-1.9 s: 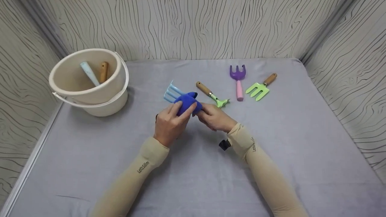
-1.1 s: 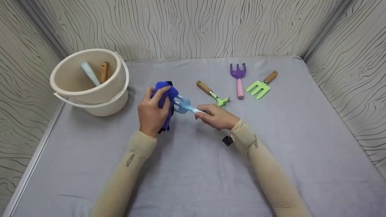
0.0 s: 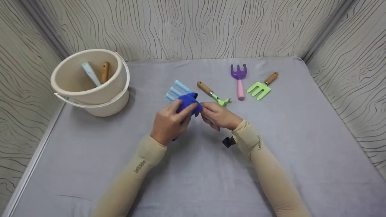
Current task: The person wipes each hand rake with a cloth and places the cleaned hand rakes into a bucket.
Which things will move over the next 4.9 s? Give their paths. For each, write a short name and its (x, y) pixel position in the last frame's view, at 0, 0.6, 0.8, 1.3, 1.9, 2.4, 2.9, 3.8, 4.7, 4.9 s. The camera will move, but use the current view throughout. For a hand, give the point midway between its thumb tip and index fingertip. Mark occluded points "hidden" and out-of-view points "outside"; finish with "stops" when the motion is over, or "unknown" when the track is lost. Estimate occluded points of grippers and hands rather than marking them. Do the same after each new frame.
light blue hand rake: (180, 94) (190, 107) (189, 110) (195, 95) (194, 96) (194, 102) (196, 98) (205, 95) (216, 86) (219, 84)
blue cloth with black trim: (188, 105) (162, 100) (160, 106) (184, 105) (181, 104) (166, 102) (170, 116) (177, 125) stops
cream plastic bucket: (92, 83) (92, 83) (92, 83) (92, 83) (92, 83) (92, 83) (92, 83) (92, 83) (137, 83) (145, 82)
left hand: (195, 112) (172, 100) (171, 103) (191, 111) (192, 111) (174, 101) (180, 109) (80, 80) (109, 85) (118, 84)
right hand: (203, 118) (203, 123) (202, 124) (203, 114) (203, 116) (204, 119) (206, 115) (214, 111) (223, 103) (226, 101)

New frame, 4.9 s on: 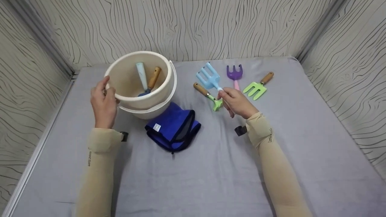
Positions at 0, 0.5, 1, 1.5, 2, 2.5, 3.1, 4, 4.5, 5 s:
light blue hand rake: (215, 85) (215, 85) (213, 88) (217, 82) (216, 84) (200, 55) (161, 56) (158, 79) (151, 78) (151, 78)
green hand rake with bent tines and wooden handle: (209, 96) (209, 96) (209, 96) (209, 96) (209, 96) (209, 96) hidden hidden (209, 95) (218, 108)
left hand: (114, 87) (125, 84) (132, 91) (169, 127) stops
right hand: (222, 102) (222, 102) (219, 102) (220, 99) (223, 97) (212, 72) (178, 64) (181, 75) (212, 99) (218, 109)

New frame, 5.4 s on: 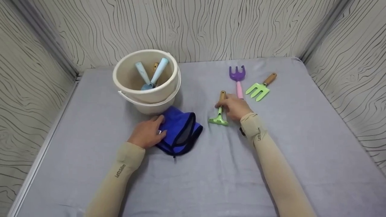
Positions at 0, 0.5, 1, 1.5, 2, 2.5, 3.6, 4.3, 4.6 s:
blue cloth with black trim: (179, 130) (179, 130) (178, 129) (180, 121) (183, 124) (183, 125) (184, 125) (181, 132) (186, 130)
green hand rake with bent tines and wooden handle: (220, 110) (219, 105) (218, 91) (215, 93) (210, 99) (211, 99) (212, 99) (198, 107) hidden
left hand: (170, 131) (167, 128) (169, 124) (174, 116) (180, 130) (179, 127) (176, 129) (180, 114) (190, 121)
right hand: (225, 114) (223, 111) (224, 100) (220, 105) (215, 110) (215, 110) (216, 109) (204, 118) (199, 121)

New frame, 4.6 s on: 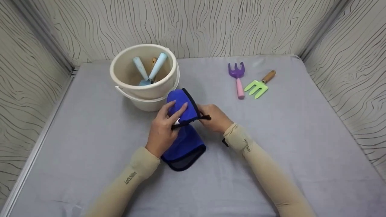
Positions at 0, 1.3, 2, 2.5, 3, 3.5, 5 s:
blue cloth with black trim: (184, 127) (176, 126) (184, 129) (187, 129) (181, 129) (179, 136) (179, 136)
left hand: (188, 118) (176, 118) (186, 123) (188, 123) (178, 119) (182, 127) (181, 125)
right hand: (198, 118) (205, 119) (209, 126) (210, 125) (203, 129) (208, 118) (208, 117)

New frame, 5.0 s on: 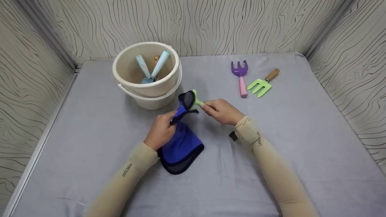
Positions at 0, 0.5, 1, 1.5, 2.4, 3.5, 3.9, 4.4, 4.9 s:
blue cloth with black trim: (182, 134) (186, 127) (188, 128) (183, 134) (190, 130) (190, 131) (190, 132) (184, 136) (180, 127)
green hand rake with bent tines and wooden handle: (201, 104) (203, 101) (205, 98) (207, 96) hidden hidden (193, 95) (212, 97) (208, 101)
left hand: (183, 123) (185, 116) (187, 118) (189, 121) (193, 118) (193, 119) (193, 121) (183, 117) (171, 111)
right hand: (210, 115) (209, 119) (211, 118) (216, 110) (208, 122) (209, 126) (210, 123) (214, 110) (210, 113)

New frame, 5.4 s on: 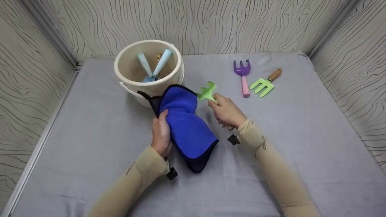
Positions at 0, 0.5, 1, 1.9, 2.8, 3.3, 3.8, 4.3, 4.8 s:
blue cloth with black trim: (185, 125) (194, 121) (194, 123) (188, 130) (184, 114) (180, 115) (182, 111) (176, 110) (176, 110)
green hand rake with bent tines and wooden handle: (213, 100) (206, 104) (211, 99) (195, 113) (197, 116) (193, 119) (192, 120) (191, 121) (196, 111)
left hand: (172, 113) (186, 120) (195, 126) (186, 116) (192, 117) (186, 117) (192, 119) (185, 115) (180, 107)
right hand: (214, 110) (210, 114) (212, 108) (199, 122) (200, 125) (197, 128) (200, 132) (199, 131) (199, 119)

